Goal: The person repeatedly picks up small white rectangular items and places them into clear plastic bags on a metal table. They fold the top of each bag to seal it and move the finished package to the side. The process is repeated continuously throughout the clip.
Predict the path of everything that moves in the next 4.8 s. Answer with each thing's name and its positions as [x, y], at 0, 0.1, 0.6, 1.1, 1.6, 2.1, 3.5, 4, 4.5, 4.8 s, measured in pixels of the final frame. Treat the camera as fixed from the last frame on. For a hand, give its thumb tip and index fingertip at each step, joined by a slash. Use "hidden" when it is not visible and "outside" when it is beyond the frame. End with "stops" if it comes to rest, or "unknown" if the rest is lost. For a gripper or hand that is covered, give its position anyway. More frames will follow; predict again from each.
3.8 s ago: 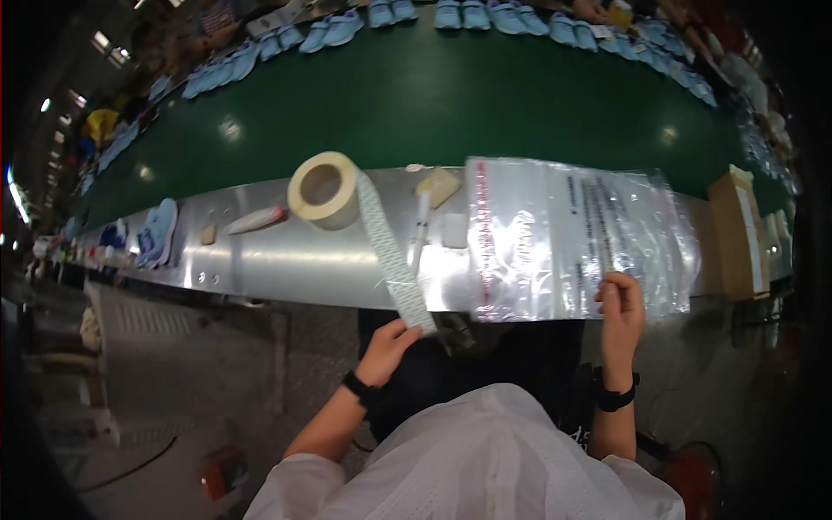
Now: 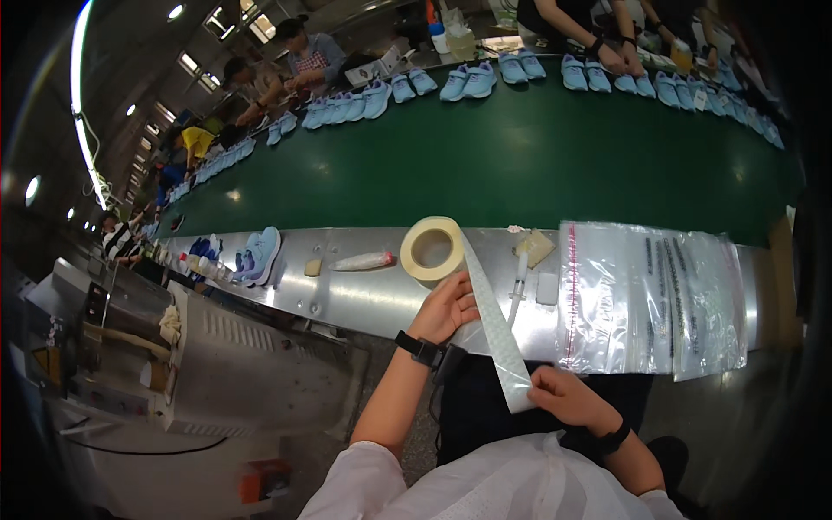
clear plastic bag: [615, 299] [615, 299] [615, 299] [615, 299] [615, 299] [625, 290] [707, 301] stops
small white sticker: hidden hidden hidden [529, 370] [537, 374] [585, 396] hidden hidden hidden hidden
left hand: [464, 288]/[482, 291] [440, 279]/[454, 279] [526, 385]/[525, 371] [528, 377]/[532, 364] [530, 380]/[536, 371] [578, 385]/[579, 355] [484, 362]/[491, 365] [509, 368]/[520, 361] [502, 387]/[503, 372] [509, 382]/[515, 371]
right hand: [529, 393]/[533, 393] [536, 409]/[542, 405] [535, 385]/[537, 383] [535, 385]/[540, 382] [544, 387]/[544, 381] [606, 325]/[617, 323] [726, 342]/[728, 338] [550, 397]/[547, 381] [520, 391]/[520, 385] [514, 380]/[516, 380]

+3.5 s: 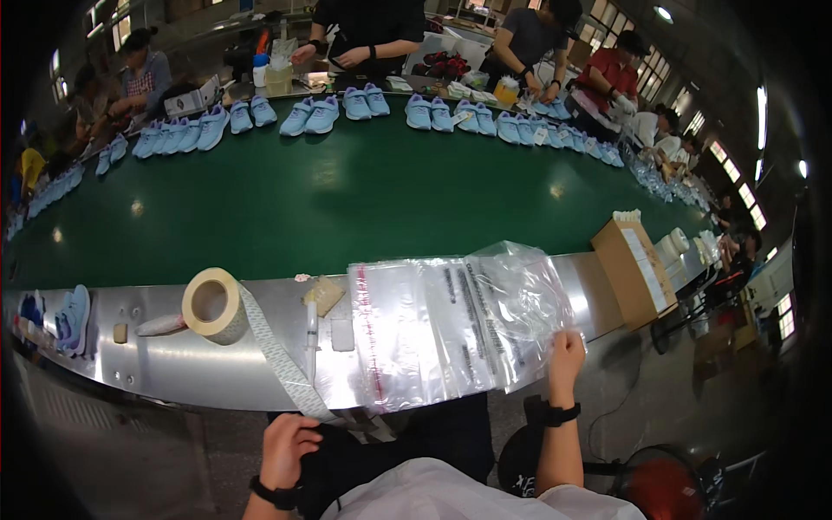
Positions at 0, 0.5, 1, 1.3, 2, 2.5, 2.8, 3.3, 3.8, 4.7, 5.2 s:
clear plastic bag: [416, 331] [416, 331] [416, 331] [416, 331] [416, 325] [419, 320] [418, 317] [517, 310] [524, 317] stops
small white sticker: hidden hidden [335, 437] [325, 432] [405, 418] [402, 322] [420, 334] hidden hidden hidden hidden
small white sticker: hidden hidden hidden hidden hidden hidden hidden hidden hidden [323, 416] [411, 418]
left hand: [297, 416]/[307, 416] [322, 418]/[331, 408] [320, 438]/[316, 425] [326, 433]/[328, 421] [394, 409]/[388, 377] [395, 311]/[418, 322] [419, 319]/[431, 325] [363, 361]/[359, 344] [327, 423]/[337, 416] [315, 420]/[313, 412] [398, 413]/[386, 380]
right hand: [555, 338]/[556, 334] [372, 437]/[364, 424] [339, 440]/[338, 433] [329, 430]/[333, 428] [394, 354]/[409, 349] [445, 337]/[444, 342] [424, 361]/[425, 345] [542, 324]/[534, 324] [424, 399]/[418, 394] [337, 417]/[339, 419] [409, 348]/[420, 345]

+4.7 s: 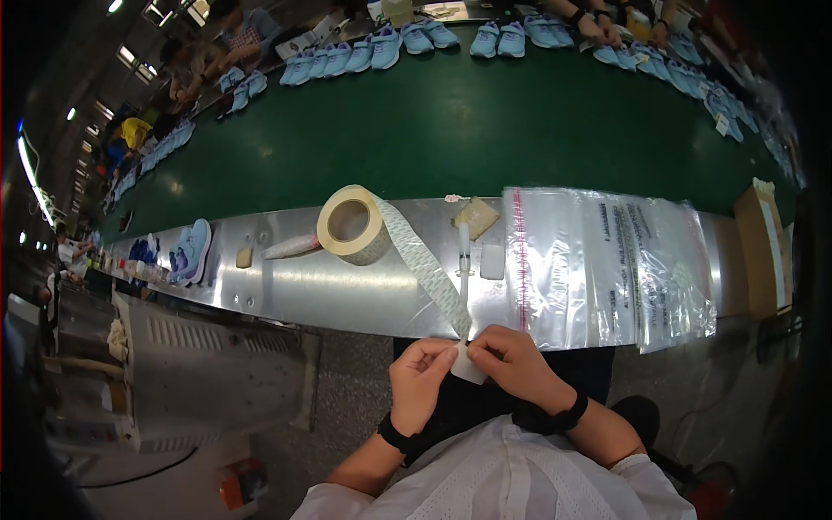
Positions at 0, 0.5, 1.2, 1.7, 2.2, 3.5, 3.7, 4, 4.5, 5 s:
clear plastic bag: [572, 268] [574, 263] [569, 257] [574, 260] [665, 259] [666, 272] stops
small white sticker: [462, 348] [547, 363] [561, 245] hidden hidden hidden hidden hidden hidden hidden
small white sticker: hidden hidden hidden hidden hidden hidden [464, 373] [463, 372] [490, 342] [549, 301]
left hand: [452, 352]/[453, 344] [536, 356]/[531, 317] [549, 243]/[572, 258] [553, 250]/[572, 266] [467, 328]/[485, 330] [427, 356]/[429, 346] [461, 383]/[463, 368] [469, 381]/[472, 367] [483, 351]/[492, 335] [536, 295]/[550, 295]
right hand: [476, 352]/[477, 354] [558, 285]/[570, 284] [590, 276]/[584, 283] [572, 324]/[583, 294] [694, 304]/[692, 303] [481, 386]/[483, 379] [469, 377]/[472, 370] [475, 371]/[475, 367] [522, 343]/[527, 340] [575, 285]/[576, 291]

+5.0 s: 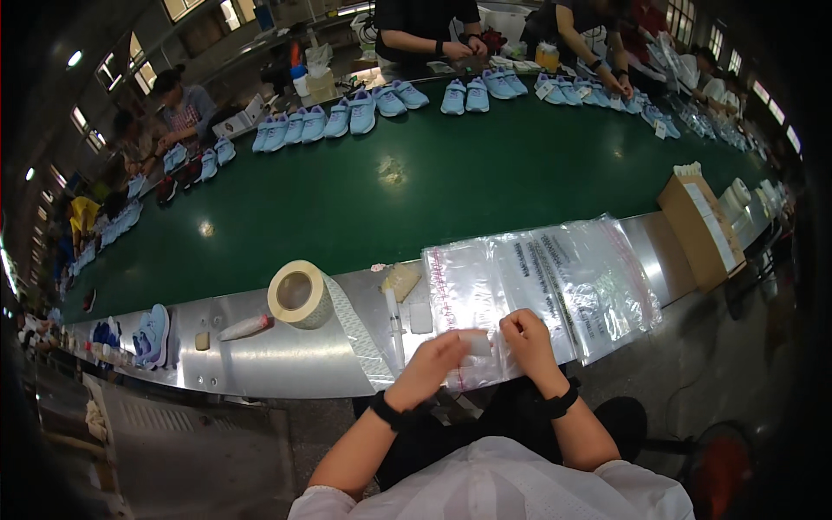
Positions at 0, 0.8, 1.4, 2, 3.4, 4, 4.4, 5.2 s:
clear plastic bag: [495, 303] [497, 303] [601, 283] [599, 283] [599, 283] [599, 283] hidden hidden
clear plastic bag: hidden hidden [490, 310] [490, 310] [491, 302] [496, 301] [590, 272] [595, 282]
left hand: [462, 340]/[478, 338] [447, 331]/[468, 330] [390, 412]/[385, 407] [391, 405]/[389, 395] [476, 301]/[499, 303] [482, 291]/[495, 312] [373, 397]/[383, 405] [389, 407]/[382, 393]
right hand: [504, 323]/[507, 327] [500, 348]/[502, 335] [635, 317]/[640, 305] [441, 421]/[440, 418] [511, 317]/[509, 319] [501, 356]/[506, 327] [626, 292]/[622, 290] [416, 408]/[419, 411]

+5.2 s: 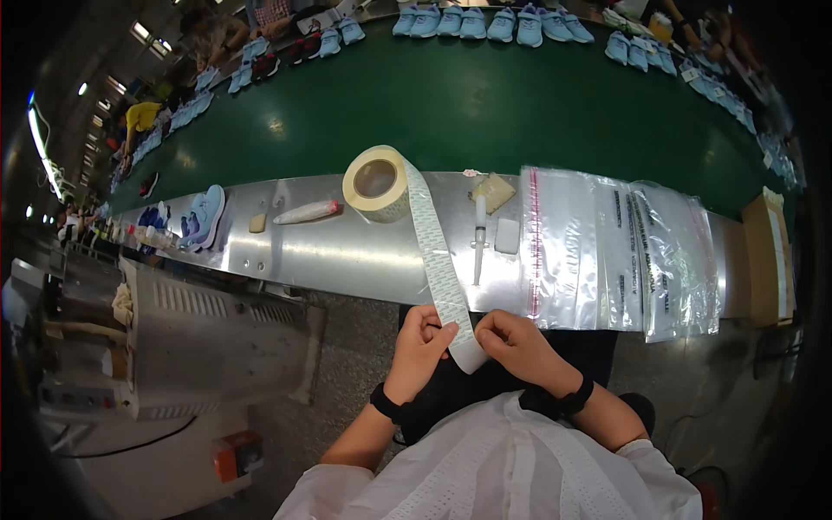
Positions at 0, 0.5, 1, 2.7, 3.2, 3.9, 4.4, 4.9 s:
clear plastic bag: [582, 250] [582, 250] [582, 250] [588, 244] [673, 258] stops
left hand: [451, 326]/[447, 310] [456, 331]/[453, 324] [457, 330]/[456, 314] [569, 233]/[580, 248] [507, 285]/[522, 288] [470, 329]/[485, 328] [400, 243]/[400, 237] [486, 318]/[489, 315]
right hand: [481, 334]/[481, 339] [487, 340]/[490, 336] [484, 337]/[485, 334] [582, 301]/[592, 267] [699, 285]/[691, 283] [490, 322]/[488, 322] [509, 364]/[512, 363] [503, 322]/[510, 326]

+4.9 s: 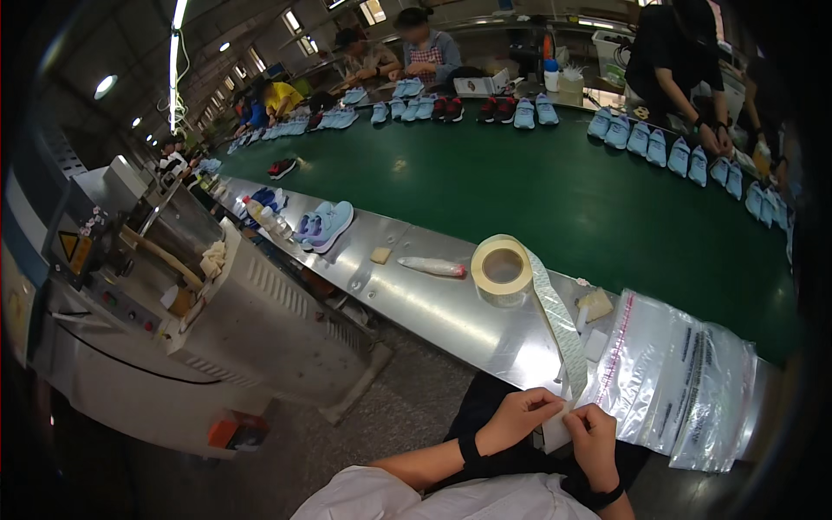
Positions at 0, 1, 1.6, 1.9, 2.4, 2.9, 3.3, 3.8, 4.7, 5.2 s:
clear plastic bag: [649, 369] [649, 362] [653, 367] [711, 388] [719, 402] stops
small white sticker: [566, 408] [652, 363] hidden hidden hidden hidden hidden hidden hidden hidden
small white sticker: hidden hidden hidden hidden hidden hidden [547, 406] [547, 398] [645, 352] hidden
left hand: [557, 408]/[559, 407] [651, 360]/[661, 370] [620, 366]/[626, 369] [595, 379]/[604, 376] [531, 408]/[538, 408] [527, 405]/[529, 386] [537, 405]/[543, 401] [541, 400]/[546, 399] [639, 349]/[652, 365] [637, 354]/[643, 370]
right hand: [569, 416]/[572, 421] [663, 393]/[657, 393] [628, 416]/[639, 402] [724, 410]/[717, 407] [629, 427]/[629, 421] [555, 424]/[555, 423] [552, 414]/[554, 415] [554, 406]/[557, 410] [656, 388]/[651, 392] [624, 419]/[640, 398]

